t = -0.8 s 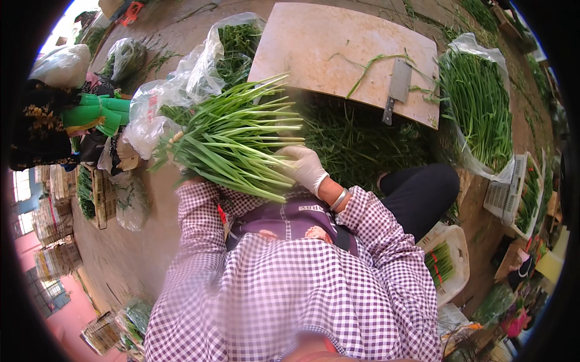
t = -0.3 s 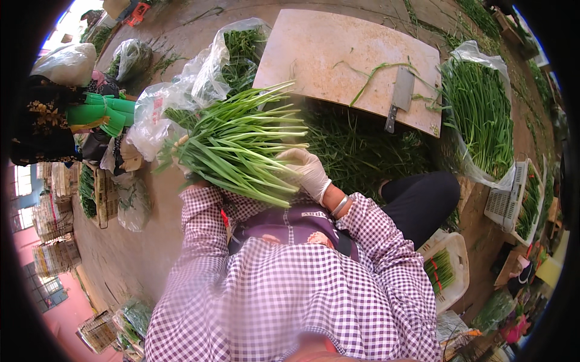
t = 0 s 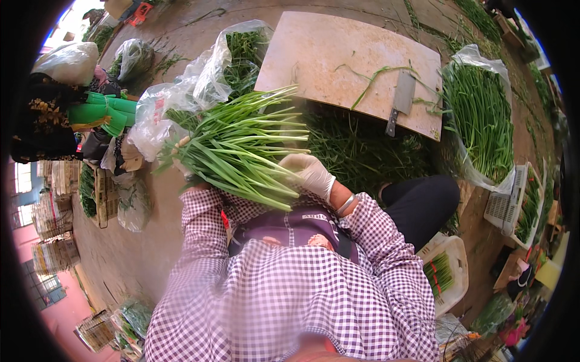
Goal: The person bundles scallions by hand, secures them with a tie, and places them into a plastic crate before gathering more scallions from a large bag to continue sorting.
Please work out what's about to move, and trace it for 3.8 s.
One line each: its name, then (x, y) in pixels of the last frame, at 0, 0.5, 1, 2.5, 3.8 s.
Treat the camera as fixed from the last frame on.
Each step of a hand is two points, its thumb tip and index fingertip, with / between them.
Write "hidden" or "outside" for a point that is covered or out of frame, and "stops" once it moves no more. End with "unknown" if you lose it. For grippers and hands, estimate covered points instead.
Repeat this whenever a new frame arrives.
bunch of green scallions: (233, 147) (234, 146) (235, 145) (223, 164) (224, 162)
left hand: (173, 147)/(182, 144) (177, 145)/(185, 142) (176, 145)/(186, 141) (168, 153)/(172, 159) (168, 152)/(172, 157)
right hand: (281, 178)/(278, 170) (300, 180)/(299, 173) (338, 159)/(337, 140) (268, 128)/(266, 123) (277, 127)/(280, 126)

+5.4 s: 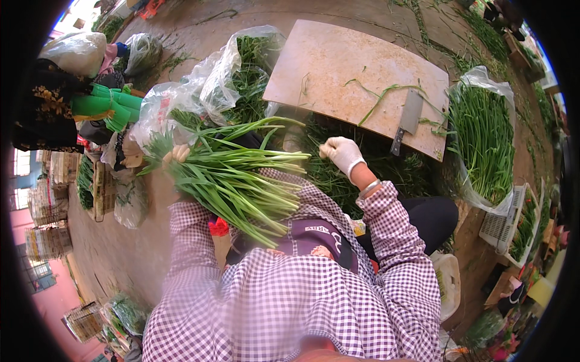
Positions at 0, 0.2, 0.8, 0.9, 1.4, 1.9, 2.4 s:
bunch of green scallions: (228, 170) (229, 169) (230, 168) (232, 163) (229, 160) (235, 162) (237, 160)
right hand: (324, 150)/(325, 151) (298, 140)/(294, 134) (277, 150)/(265, 145) (277, 147)/(269, 146) (282, 164)/(278, 166) (314, 162)/(316, 162) (293, 183)/(292, 183)

